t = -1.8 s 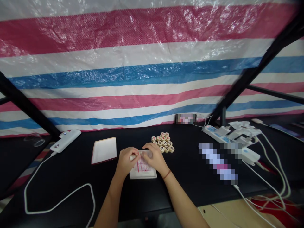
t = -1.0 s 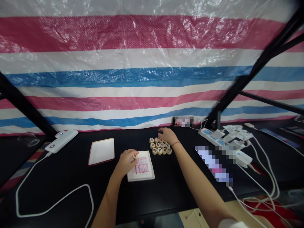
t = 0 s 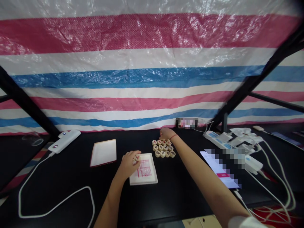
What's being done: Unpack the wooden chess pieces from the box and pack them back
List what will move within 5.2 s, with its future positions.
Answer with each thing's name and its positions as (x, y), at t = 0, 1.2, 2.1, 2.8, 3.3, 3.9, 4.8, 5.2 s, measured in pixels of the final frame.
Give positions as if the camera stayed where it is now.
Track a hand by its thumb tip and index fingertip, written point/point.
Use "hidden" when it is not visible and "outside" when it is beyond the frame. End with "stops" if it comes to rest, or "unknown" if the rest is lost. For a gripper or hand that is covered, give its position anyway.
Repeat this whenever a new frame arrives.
round wooden chess piece: hidden (169, 139) (169, 139) (169, 139) (169, 138) (156, 139) (157, 145) (153, 149)
left hand: (138, 161)/(141, 154) (139, 162)/(143, 152) (136, 160)/(138, 156) (133, 162)/(139, 154) (134, 163)/(139, 154) (142, 154)/(144, 144) (151, 161)/(152, 162) (147, 157)/(150, 150)
right hand: (161, 139)/(161, 137) (145, 159)/(143, 156) (147, 160)/(146, 159) (147, 160)/(146, 159) (168, 135)/(169, 134) (154, 140)/(155, 138) (155, 145)/(155, 143) (154, 149)/(150, 146)

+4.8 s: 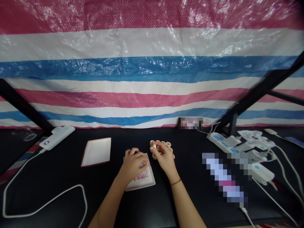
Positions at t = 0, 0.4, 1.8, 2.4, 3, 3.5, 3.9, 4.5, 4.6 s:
round wooden chess piece: (154, 146) (149, 151) (144, 159) stops
round wooden chess piece: (152, 143) (152, 143) (150, 142) (136, 156) (129, 171) (127, 169) (127, 168) stops
round wooden chess piece: hidden hidden hidden (157, 145) (157, 145) (157, 145) (157, 145) (150, 151) (149, 152)
left hand: (146, 163)/(147, 165) (142, 159)/(146, 151) (124, 160)/(127, 154) (126, 166)/(128, 164) (121, 164)/(126, 159) (121, 163)/(126, 159) (123, 163)/(127, 157) (129, 172)/(129, 155) (129, 171)/(129, 154)
right hand: (152, 147)/(152, 144) (150, 152)/(146, 148) (150, 141)/(149, 141) (136, 158)/(137, 152) (133, 173)/(126, 167) (131, 172)/(128, 167) (129, 171)/(130, 170) (155, 142)/(156, 138) (156, 143)/(156, 139)

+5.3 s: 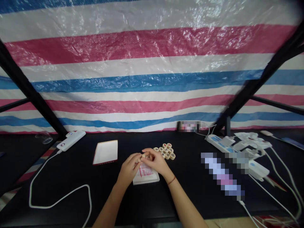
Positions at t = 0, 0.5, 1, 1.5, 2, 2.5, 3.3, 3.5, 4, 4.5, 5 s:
round wooden chess piece: (144, 156) (151, 154) (144, 164) (140, 163) stops
round wooden chess piece: hidden hidden (164, 146) (164, 146) (163, 143) (163, 143) (150, 146) (149, 151) (153, 150) (149, 162) (145, 163)
left hand: (140, 161)/(142, 156) (141, 166)/(142, 166) (136, 159)/(139, 155) (135, 166)/(141, 154) (137, 164)/(140, 152) (137, 161)/(138, 151) (144, 154)/(145, 145) (147, 154)/(150, 148) (147, 166)/(147, 166) (141, 163)/(145, 158) (140, 162)/(144, 155)
right hand: (143, 158)/(143, 151) (149, 155)/(149, 152) (146, 166)/(141, 162) (142, 166)/(139, 163) (160, 144)/(160, 142) (163, 145)/(162, 145) (150, 145)/(149, 143) (146, 153)/(146, 149) (151, 151)/(151, 147) (150, 163)/(147, 161) (146, 166)/(145, 165)

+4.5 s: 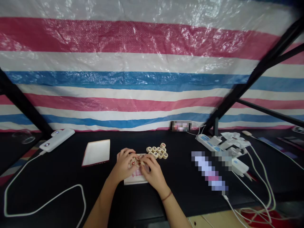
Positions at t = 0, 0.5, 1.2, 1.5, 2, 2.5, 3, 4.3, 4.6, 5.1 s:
round wooden chess piece: (163, 146) (163, 146) (162, 143) (162, 142) (142, 158) (151, 150) (151, 150) (144, 161) stops
round wooden chess piece: (149, 149) (149, 149) (149, 149) (149, 149) hidden hidden hidden (149, 145) (147, 145) (131, 158)
left hand: (133, 164)/(138, 159) (132, 162)/(137, 155) (132, 160)/(137, 153) (132, 158)/(137, 152) (140, 161)/(143, 155) (139, 160)/(142, 157) (145, 165)/(145, 165) (128, 157)/(130, 152) (126, 155)/(128, 151) (128, 165)/(130, 161)
right hand: (143, 164)/(140, 161) (139, 166)/(138, 165) (158, 141)/(162, 142) (161, 143)/(162, 143) (142, 156)/(142, 154) (149, 150)/(151, 148) (149, 151)/(150, 148) (147, 149)/(148, 146) (145, 146)/(145, 146) (131, 158)/(131, 157)

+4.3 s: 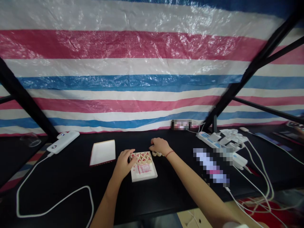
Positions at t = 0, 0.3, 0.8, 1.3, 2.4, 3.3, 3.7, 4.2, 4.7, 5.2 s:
round wooden chess piece: (152, 144) (150, 144) (136, 156) (133, 166) (134, 168) (134, 168) (134, 168) hidden hidden hidden
round wooden chess piece: hidden hidden (159, 148) (159, 148) hidden hidden (157, 146) (144, 158) (156, 155) (142, 167)
left hand: (134, 156)/(135, 151) (132, 154)/(134, 150) (134, 163)/(136, 160) (133, 171)/(136, 172) (130, 154)/(132, 152) (133, 153)/(135, 152) (132, 153)/(134, 151) (141, 164)/(142, 158) (141, 170)/(141, 171) (134, 164)/(138, 164)
right hand: (151, 148)/(152, 145) (149, 145)/(149, 145) (137, 157)/(137, 155) (142, 167)/(139, 163) (152, 150)/(151, 150) (155, 148)/(156, 145) (154, 146)/(155, 145) (142, 160)/(142, 155) (156, 155)/(153, 152) (142, 170)/(142, 170)

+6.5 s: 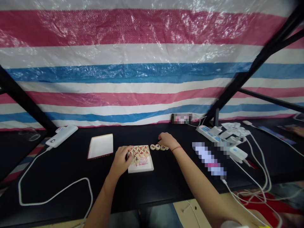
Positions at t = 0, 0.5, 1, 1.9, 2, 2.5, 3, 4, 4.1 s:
round wooden chess piece: (160, 139) (144, 154) (141, 163) (143, 159) (143, 159) (141, 159) (142, 159) hidden hidden
round wooden chess piece: (167, 141) (167, 141) (167, 141) (167, 141) (167, 141) (167, 141) (162, 145) (150, 151) (148, 154)
left hand: (131, 154)/(134, 148) (141, 160)/(141, 149) (144, 162)/(142, 162) (137, 156)/(140, 154) (136, 156)/(139, 152) (138, 161)/(141, 151) (137, 162)/(141, 152) (149, 155)/(151, 150) (149, 156)/(151, 151)
right hand: (160, 144)/(158, 141) (143, 152)/(142, 149) (150, 149)/(149, 149) (145, 162)/(142, 160) (144, 163)/(142, 163) (145, 163)/(145, 164) (163, 138)/(166, 137) (151, 150)/(150, 149) (152, 148)/(151, 148)

